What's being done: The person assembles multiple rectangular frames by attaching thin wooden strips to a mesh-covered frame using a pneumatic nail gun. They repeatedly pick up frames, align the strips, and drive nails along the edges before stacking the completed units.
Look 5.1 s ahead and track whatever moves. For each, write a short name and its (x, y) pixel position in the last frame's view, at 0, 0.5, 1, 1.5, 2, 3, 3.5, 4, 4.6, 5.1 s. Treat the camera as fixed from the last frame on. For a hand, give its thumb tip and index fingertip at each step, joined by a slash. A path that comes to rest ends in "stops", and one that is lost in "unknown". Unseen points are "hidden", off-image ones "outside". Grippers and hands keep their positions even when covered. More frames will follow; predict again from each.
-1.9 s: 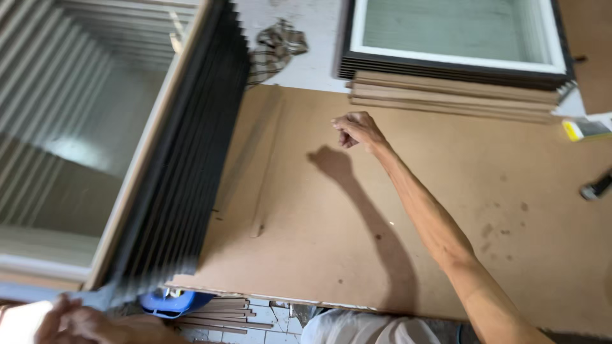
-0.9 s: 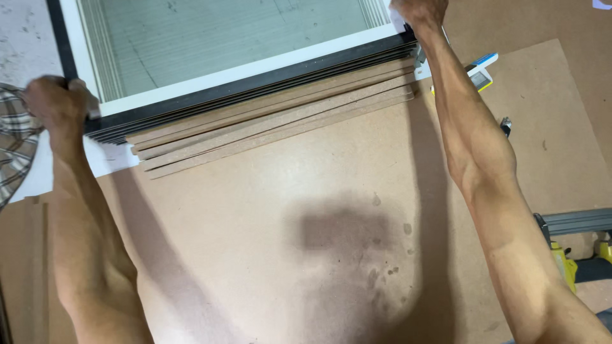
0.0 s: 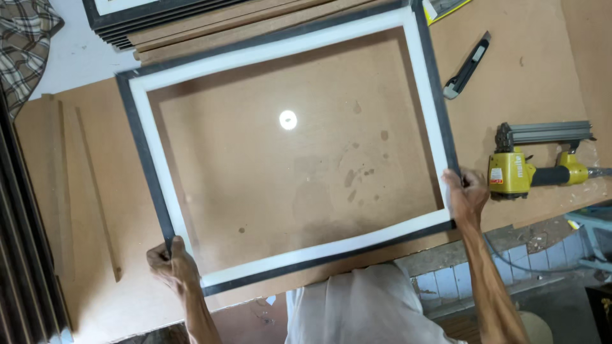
black frame with white border and clear pane: (292, 148) (313, 170) (294, 164) stops
yellow pneumatic nail gun: (531, 164) (531, 164) (529, 164) (537, 160) (529, 153) (459, 105) (393, 71) (398, 72) (315, 88) (316, 92)
long thin wooden strip: hidden hidden (269, 42) (274, 62) (288, 79) (276, 84) (268, 93) (270, 93) (275, 84) (277, 85)
left hand: (179, 237)/(170, 245) (201, 206)/(186, 204) (261, 28)/(259, 16) (266, 67)/(266, 58) (281, 87)/(284, 76) (315, 77)/(314, 73) (318, 79)/(320, 77) (319, 80)/(320, 77) (285, 80)/(288, 74) (288, 82)/(290, 78)
right hand: (447, 170)/(453, 167) (460, 197)/(472, 192) (547, 163)/(542, 162) (582, 152)/(582, 161) (539, 160)/(548, 160) (475, 121)/(485, 114) (416, 82)/(423, 75) (421, 85)/(427, 82) (344, 97)/(349, 88) (346, 104)/(352, 93)

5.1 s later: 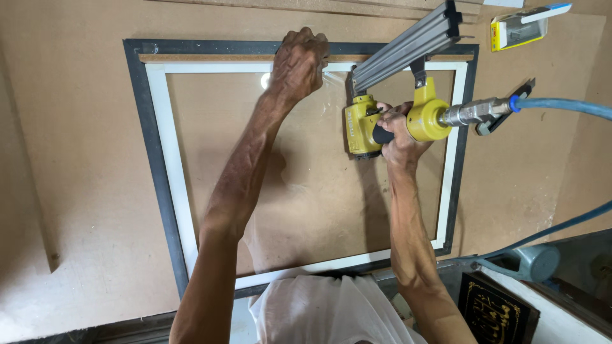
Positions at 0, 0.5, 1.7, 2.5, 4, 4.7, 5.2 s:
yellow pneumatic nail gun: (387, 110) (239, 185) (175, 126) (197, 172) (111, 176) (76, 334) (94, 325)
long thin wooden strip: (308, 58) (324, 52) (338, 56) (323, 25) stops
short thin wooden strip: (29, 177) (29, 177) (29, 177) (24, 164) (177, 180) (182, 170) (187, 169)
left hand: (318, 57)/(323, 53) (221, 48)/(227, 43) (228, 55)/(240, 46) (58, 155)/(48, 145) (185, 184)/(179, 178) (188, 178)/(182, 172) (187, 175)/(180, 170)
right hand: (390, 118)/(402, 109) (314, 114)/(325, 105) (302, 112)/(313, 106) (281, 66)/(294, 47) (245, 67)/(242, 66) (246, 154)/(249, 154) (256, 157)/(259, 156)

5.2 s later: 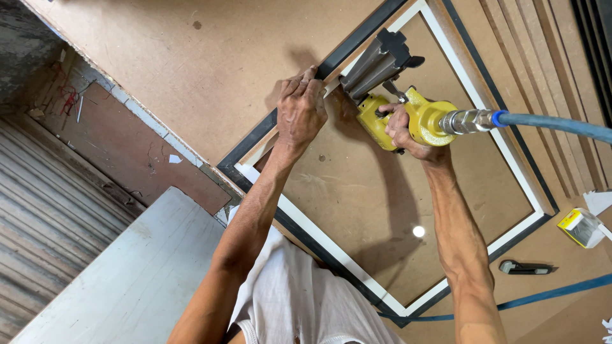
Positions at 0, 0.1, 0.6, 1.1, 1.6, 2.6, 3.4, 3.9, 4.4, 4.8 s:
black frame with white border and clear pane: (389, 162) (389, 162) (389, 162) (389, 162) (389, 162) (413, 191) (474, 188) (501, 193) (408, 151) (401, 186)
yellow pneumatic nail gun: (394, 107) (385, 118) (301, 186) (304, 188) (461, 300) outside stops
long thin wooden strip: (490, 100) (490, 100) (490, 100) (490, 100) (490, 100) (490, 100) outside outside (305, 235) (327, 252)
short thin wooden strip: (330, 86) (327, 86) (333, 76) (332, 79) (336, 62) (322, 62) outside (437, 167) (486, 261) (463, 268)
left hand: (318, 90)/(318, 81) (316, 95)/(318, 81) (274, 139)/(269, 129) (269, 137)/(269, 128) (261, 133)/(261, 125) (317, 239)/(312, 248) (324, 215)/(312, 221) unknown
right hand: (392, 130)/(400, 132) (387, 138)/(393, 140) (334, 174)/(338, 180) (336, 177)/(342, 185) (458, 304)/(463, 302) (497, 107)/(498, 113) outside outside (316, 268)/(316, 265) (316, 281)/(313, 272)

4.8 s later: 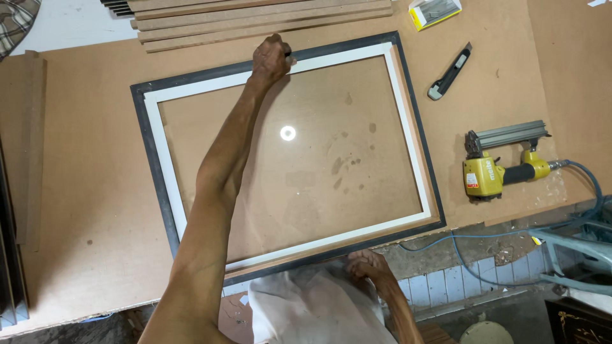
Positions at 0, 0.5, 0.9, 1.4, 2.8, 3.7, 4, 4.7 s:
black frame with white border and clear pane: (292, 158) (282, 147) stops
yellow pneumatic nail gun: (501, 167) (495, 155) (494, 149) (486, 130) (458, 105) (368, 37) (367, 33) (271, 45)
short thin wooden strip: (417, 132) (409, 116) stops
long thin wooden strip: (266, 27) (266, 27) (269, 24) (268, 66) (266, 74) (260, 78) (261, 77) (263, 72)
left hand: (300, 56)/(293, 47) (280, 20)/(274, 12) (271, 22)/(267, 18) (264, 63)/(265, 60) (310, 64)/(312, 60) (315, 65)/(315, 62) (315, 65)/(315, 63) (277, 65)/(279, 60)
right hand: (359, 267)/(352, 264) (521, 171)/(516, 175) (523, 161)/(532, 160) (504, 154)/(509, 155) (487, 156)/(492, 154) (397, 70)/(406, 62) (398, 73)/(403, 73) (325, 80)/(330, 75)

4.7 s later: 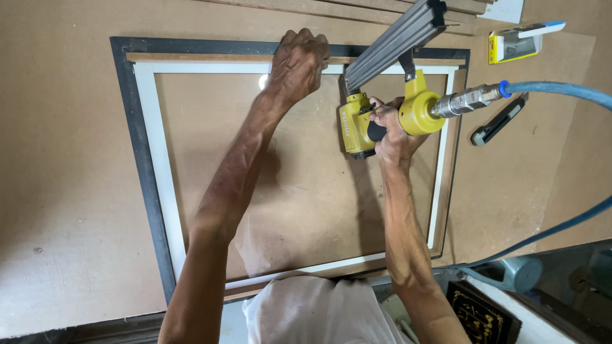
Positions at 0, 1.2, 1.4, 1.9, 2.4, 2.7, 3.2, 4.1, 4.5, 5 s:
yellow pneumatic nail gun: (382, 105) (260, 116) (258, 112) (274, 123) (282, 109) (268, 103) (261, 106) (221, 72) (212, 75) (216, 104)
long thin wooden strip: (298, 59) (313, 62) (315, 63) (319, 66) (310, 46) stops
short thin wooden strip: outside outside outside outside outside outside (160, 200) (158, 190) stops
left hand: (318, 55)/(323, 51) (214, 56)/(216, 59) (224, 59)/(229, 58) (222, 64)/(229, 58) outside outside (172, 201)/(163, 189) (174, 189)/(165, 182) (179, 189)/(166, 180) (181, 185)/(171, 176)
right hand: (385, 111)/(393, 108) (267, 113)/(273, 106) (268, 116)/(275, 117) (284, 129)/(294, 123) (296, 107)/(310, 90) (276, 94)/(287, 76) (250, 93)/(257, 88) (243, 69)/(241, 72) (235, 67)/(232, 68) (244, 106)/(241, 105)

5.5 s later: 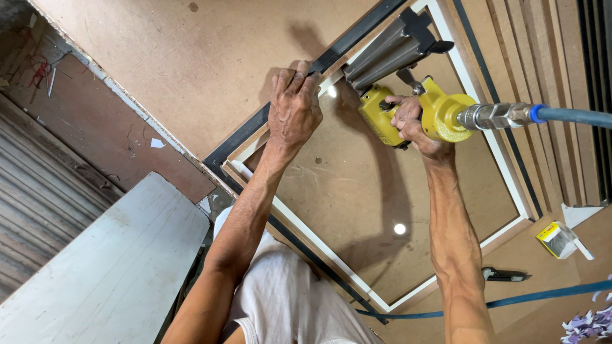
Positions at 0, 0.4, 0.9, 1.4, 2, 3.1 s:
black frame with white border and clear pane: (378, 158) (378, 158) (378, 158) (378, 158) (378, 158) (379, 189)
yellow pneumatic nail gun: (404, 98) (401, 112) (325, 167) (319, 165) (415, 251) outside
long thin wooden strip: (306, 241) (306, 241) (306, 241) (306, 241) (306, 241) (303, 255)
short thin wooden strip: (464, 263) (464, 263) (464, 263) (464, 263) (464, 263) (469, 290)
long thin wooden strip: (483, 100) (483, 100) (483, 100) (483, 100) (483, 100) (472, 117)
short thin wooden strip: (320, 81) (322, 82) (330, 76) (325, 77) (316, 75) (283, 68)
left hand: (310, 91)/(315, 74) (310, 91)/(318, 74) (254, 141)/(253, 129) (258, 138)/(258, 126) (249, 138)/(254, 128) (485, 121)/(467, 86)
right hand: (402, 126)/(408, 126) (398, 139)/(404, 141) (326, 181)/(331, 188) (326, 182)/(331, 189) (422, 269)/(432, 264) (297, 261)/(297, 259)

